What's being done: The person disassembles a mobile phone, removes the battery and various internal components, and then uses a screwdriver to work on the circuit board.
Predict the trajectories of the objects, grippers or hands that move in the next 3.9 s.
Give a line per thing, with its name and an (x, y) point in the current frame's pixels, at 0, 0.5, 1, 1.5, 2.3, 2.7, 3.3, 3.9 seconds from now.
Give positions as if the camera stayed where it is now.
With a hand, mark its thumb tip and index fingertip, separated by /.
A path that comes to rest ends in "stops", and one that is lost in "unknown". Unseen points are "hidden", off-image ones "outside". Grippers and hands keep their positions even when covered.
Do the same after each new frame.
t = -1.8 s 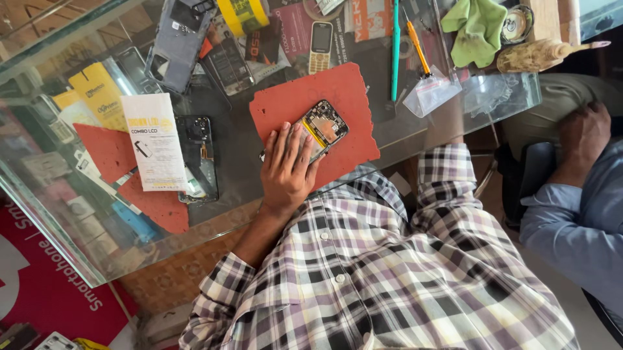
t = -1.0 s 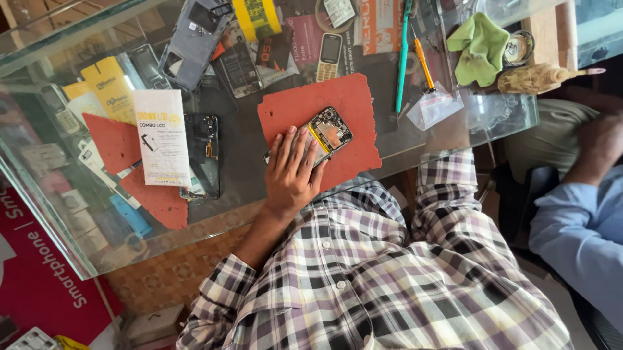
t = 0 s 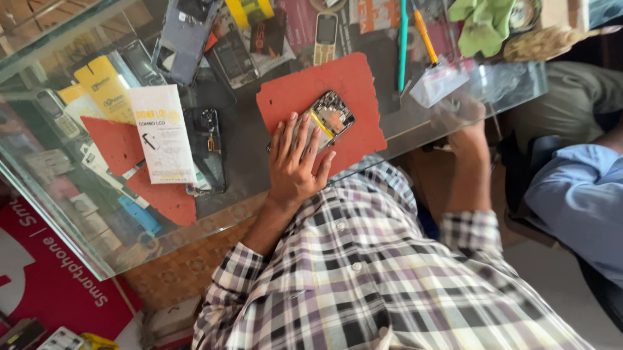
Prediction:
opened smartphone with exposed battery: (314, 129) (314, 129) (314, 129) (314, 129) (314, 129) (304, 133) (321, 111) (314, 106)
black and white glue tube: hidden (374, 171) (383, 157) (425, 143) (463, 141) (459, 128) (401, 113) (349, 111)
left hand: (330, 151)/(317, 128) (356, 173)/(364, 154) (347, 177)/(339, 179) (338, 154)/(338, 156) (352, 122)/(346, 125) (370, 93)/(364, 91) (319, 132)/(309, 105) (301, 114)/(302, 112)
right hand: (439, 124)/(438, 109) (392, 191)/(386, 182) (385, 149)/(385, 149) (426, 139)/(435, 138) (463, 132)/(475, 137) (458, 124)/(466, 127) (391, 117)/(398, 108) (343, 111)/(345, 100)

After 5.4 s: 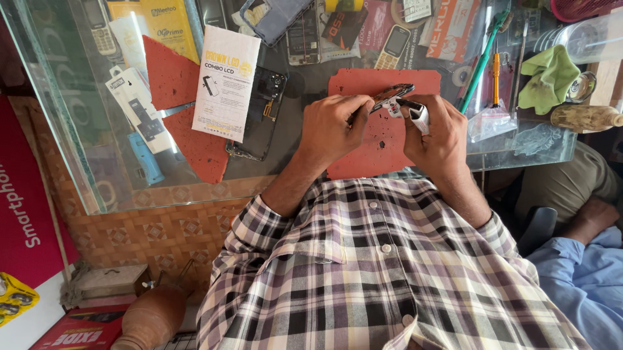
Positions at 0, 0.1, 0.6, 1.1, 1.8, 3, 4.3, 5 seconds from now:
black and white glue tube: (408, 110) (407, 111) (415, 108) (417, 108) (480, 29) (486, 53) stops
left hand: (372, 103)/(370, 103) (372, 103)/(370, 103) (371, 105)/(371, 104) (372, 104)/(371, 104) (372, 113)/(370, 99) (367, 112)/(368, 99) (369, 118)/(365, 105) (367, 112)/(366, 105)
right hand: (404, 108)/(409, 102) (404, 109)/(409, 102) (412, 106)/(417, 99) (415, 108)/(419, 98) (458, 76)/(467, 38) (378, 105)/(378, 101) (387, 104)/(392, 97) (417, 82)/(415, 70)

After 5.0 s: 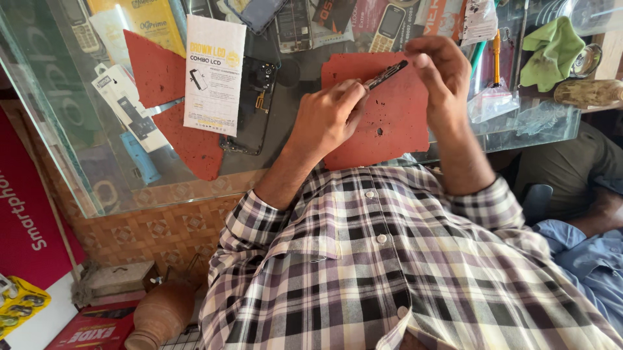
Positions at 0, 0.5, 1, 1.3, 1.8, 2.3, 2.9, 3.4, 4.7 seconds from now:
opened smartphone with exposed battery: (376, 81) (392, 100) (393, 108) (392, 127) (399, 134) (395, 136) (399, 149) (402, 165) (396, 149)
left hand: (362, 100)/(359, 93) (375, 122)/(381, 90) (401, 109)/(391, 82) (406, 121)/(397, 91) (413, 136)/(403, 100) (412, 139)/(400, 103) (417, 164)/(395, 116) (422, 198)/(402, 138) (421, 167)/(395, 122)
right hand: (413, 65)/(410, 52) (382, 114)/(383, 101) (399, 136)/(414, 125) (433, 139)/(428, 145) (437, 144)/(434, 154) (434, 154)/(429, 155) (435, 184)/(438, 177) (430, 203)/(444, 199) (427, 178)/(436, 179)

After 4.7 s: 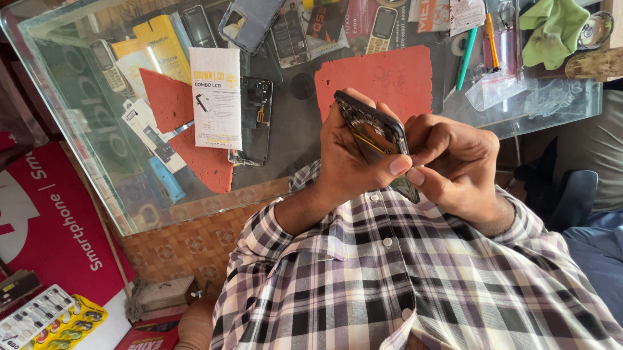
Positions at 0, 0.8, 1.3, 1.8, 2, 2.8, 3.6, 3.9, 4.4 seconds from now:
opened smartphone with exposed battery: (377, 144) (380, 142) (383, 141) (383, 138) (379, 132) (363, 112) (360, 115) (352, 108) (358, 113)
left hand: (404, 159)/(374, 117) (405, 156)/(379, 118) (404, 151)/(383, 119) (393, 131)/(383, 106) (380, 115)/(373, 101) (355, 89)/(350, 79) (334, 107)/(353, 49) (349, 91)/(339, 68) (364, 90)/(345, 77)
right hand: (409, 169)/(420, 169) (414, 169)/(420, 166) (417, 161)/(428, 161) (458, 153)/(420, 153) (438, 152)/(415, 135) (395, 137)/(393, 107) (381, 111)/(371, 124) (385, 97)/(379, 101) (379, 107)/(383, 113)

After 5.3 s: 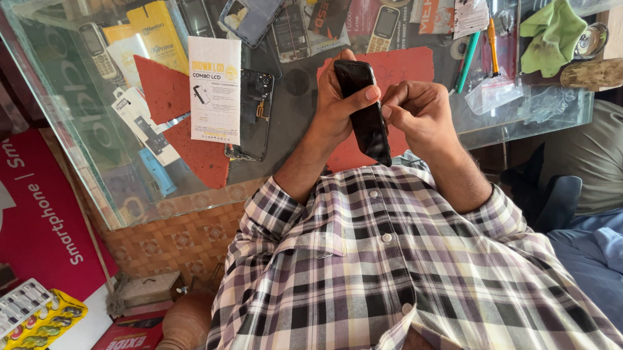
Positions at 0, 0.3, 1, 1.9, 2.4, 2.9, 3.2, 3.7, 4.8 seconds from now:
opened smartphone with exposed battery: (363, 113) (364, 112) (365, 113) (366, 113) (362, 103) (376, 96) (369, 94) stops
white Combo LCD package: (215, 91) (215, 91) (215, 91) (215, 91) (215, 91) (215, 91) (192, 88) (168, 97) (163, 104)
black phone mid-frame: (253, 116) (253, 116) (253, 116) (253, 116) (253, 116) (253, 116) (253, 116) (244, 111) (360, 102)
left hand: (375, 89)/(354, 77) (376, 89)/(354, 76) (376, 90)/(354, 80) (377, 92)/(353, 80) (327, 102)/(330, 75) (266, 107)/(238, 103) (218, 108)/(182, 97) (212, 123)/(203, 120) (315, 97)/(328, 94)
right hand: (387, 110)/(390, 113) (389, 109)/(390, 113) (386, 108)/(392, 114) (396, 110)/(393, 114) (381, 116)/(387, 106) (380, 125)/(373, 108) (359, 132)/(355, 119) (268, 152)/(257, 144) (386, 125)/(383, 117)

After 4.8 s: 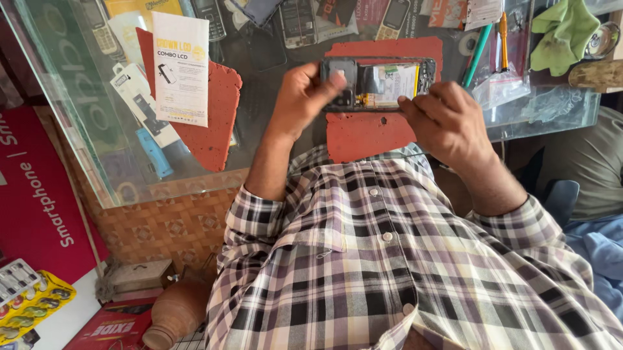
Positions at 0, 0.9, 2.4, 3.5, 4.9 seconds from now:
black phone mid-frame: (378, 86) (376, 122) (376, 122) (376, 122) (381, 87)
left hand: (334, 78)/(346, 76) (334, 136)/(351, 125) (335, 135)/(351, 125) (336, 132)/(351, 125) (352, 101)/(337, 64)
right hand: (404, 111)/(402, 101) (361, 119)/(361, 108) (373, 101)/(361, 97) (369, 116)/(365, 99) (413, 107)/(421, 64)

